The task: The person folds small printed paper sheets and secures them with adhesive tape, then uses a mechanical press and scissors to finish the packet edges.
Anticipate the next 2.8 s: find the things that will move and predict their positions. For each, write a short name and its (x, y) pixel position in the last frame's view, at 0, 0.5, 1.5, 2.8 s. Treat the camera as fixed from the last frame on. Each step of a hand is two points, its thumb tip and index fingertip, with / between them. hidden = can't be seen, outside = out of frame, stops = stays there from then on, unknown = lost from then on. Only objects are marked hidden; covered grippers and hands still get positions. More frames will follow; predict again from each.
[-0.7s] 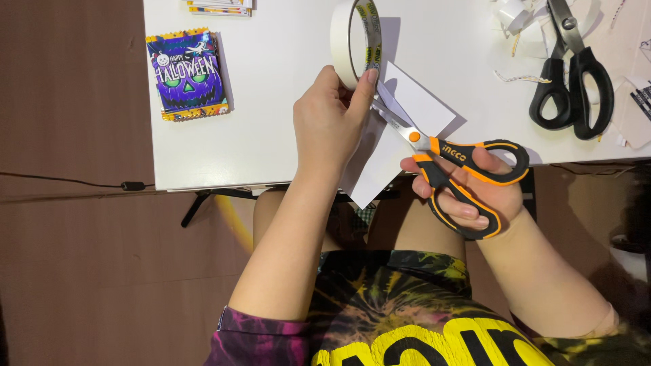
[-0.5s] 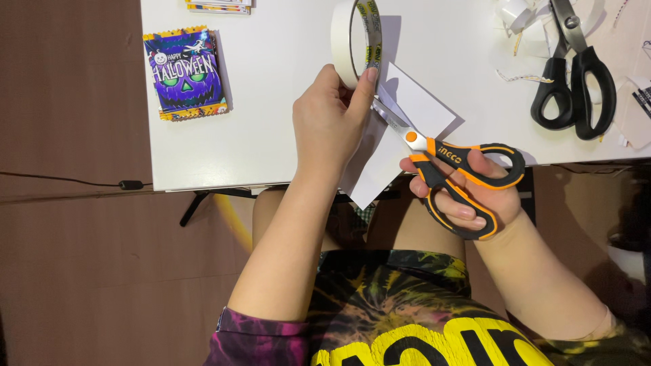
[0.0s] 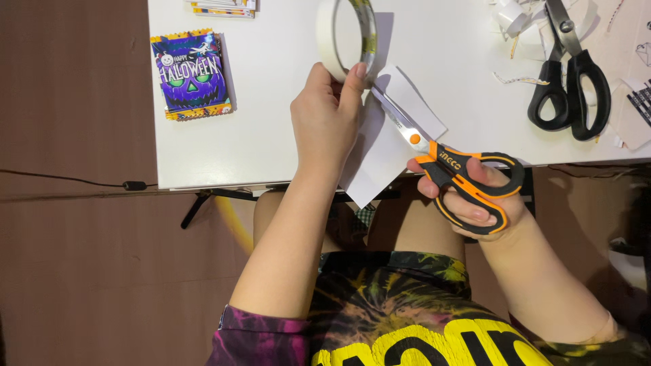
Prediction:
roll of white adhesive tape: (346, 37) (331, 7) outside outside
orange and black scissors: (435, 160) (513, 160) (483, 106) (478, 102)
printed paper sheet with white back: (391, 136) (391, 136) (372, 131) (325, 151)
left hand: (359, 69)/(350, 90) (341, 60)/(269, 38) (405, 163)/(371, 108) (311, 186)/(311, 146)
right hand: (473, 161)/(414, 166) (498, 189)/(524, 126) (484, 129)/(493, 82) outside

